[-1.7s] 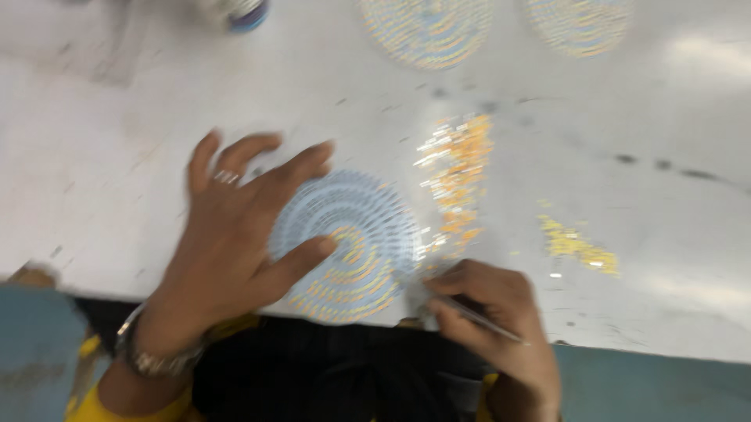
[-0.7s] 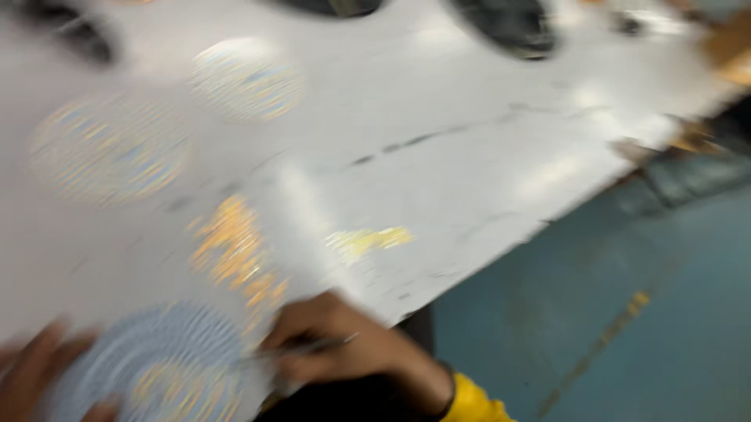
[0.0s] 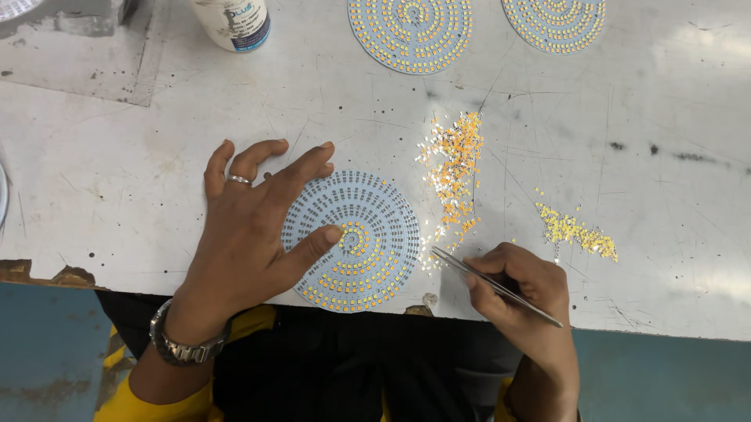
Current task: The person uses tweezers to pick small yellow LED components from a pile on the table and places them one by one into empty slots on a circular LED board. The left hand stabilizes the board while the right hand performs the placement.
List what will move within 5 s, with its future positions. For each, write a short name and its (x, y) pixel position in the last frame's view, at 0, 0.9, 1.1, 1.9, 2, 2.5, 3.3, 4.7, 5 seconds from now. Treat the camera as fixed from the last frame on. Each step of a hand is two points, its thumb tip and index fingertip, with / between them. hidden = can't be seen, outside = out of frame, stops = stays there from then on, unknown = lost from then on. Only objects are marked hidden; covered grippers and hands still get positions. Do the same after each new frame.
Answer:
metal tweezers: (498, 287) (488, 288) (500, 303) (463, 336) (462, 336) (494, 311) (489, 311) (465, 323) (497, 306)
small yellow LED chip: hidden hidden (433, 265) (401, 287) (401, 287) hidden hidden hidden hidden
small yellow LED chip: hidden hidden hidden hidden hidden hidden (428, 264) (400, 282) hidden
right hand: (468, 277)/(475, 267) (462, 281)/(467, 264) (465, 290)/(470, 281) (432, 319)/(444, 311) (434, 321)/(445, 309) (467, 293)/(477, 283) (461, 299)/(470, 285) (435, 314)/(445, 302) (463, 297)/(471, 283)

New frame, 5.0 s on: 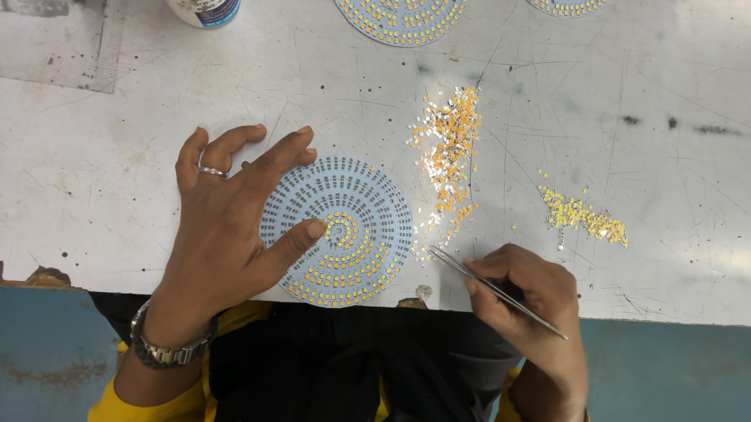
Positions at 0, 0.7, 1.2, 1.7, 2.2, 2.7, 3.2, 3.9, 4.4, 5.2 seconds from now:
metal tweezers: (499, 293) (492, 288) (489, 290) (489, 295) (473, 300) (510, 281) (501, 280) (502, 277) (499, 278) (480, 287)
small yellow LED chip: hidden (424, 244) (424, 244) (417, 258) (402, 263) hidden hidden hidden hidden hidden
small yellow LED chip: hidden hidden hidden hidden hidden hidden hidden hidden (434, 234) (407, 255)
right hand: (463, 284)/(472, 270) (462, 280)/(469, 261) (458, 282)/(467, 263) (454, 289)/(461, 274) (443, 297)/(447, 278) (480, 271)/(490, 258) (469, 272)/(477, 254) (472, 266)/(479, 250) (470, 268)/(478, 251) (451, 287)/(454, 270)

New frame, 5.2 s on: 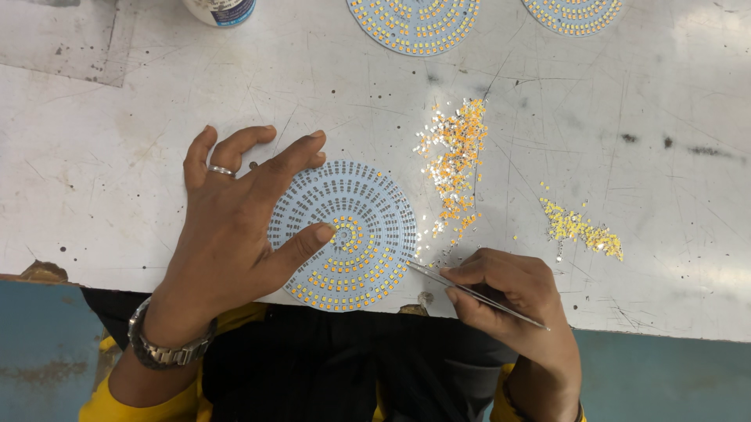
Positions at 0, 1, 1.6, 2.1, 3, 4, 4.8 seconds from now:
metal tweezers: (479, 295) (510, 292) (512, 288) (484, 294) (505, 278) (492, 279) (497, 283)
small yellow LED chip: hidden hidden (447, 241) (407, 264) hidden hidden hidden
small yellow LED chip: hidden hidden hidden hidden hidden (425, 237) (420, 257)
left hand: (334, 230)/(315, 138) (333, 242)/(317, 153) (334, 244)/(318, 151) (340, 244)/(328, 147) (339, 245)/(325, 151) (338, 246)/(324, 153) (344, 245)/(330, 147)
right hand: (450, 294)/(454, 278) (480, 279)/(490, 269) (485, 274)/(490, 263) (456, 292)/(458, 278) (479, 265)/(482, 256) (462, 272)/(472, 255) (470, 281)/(470, 267)

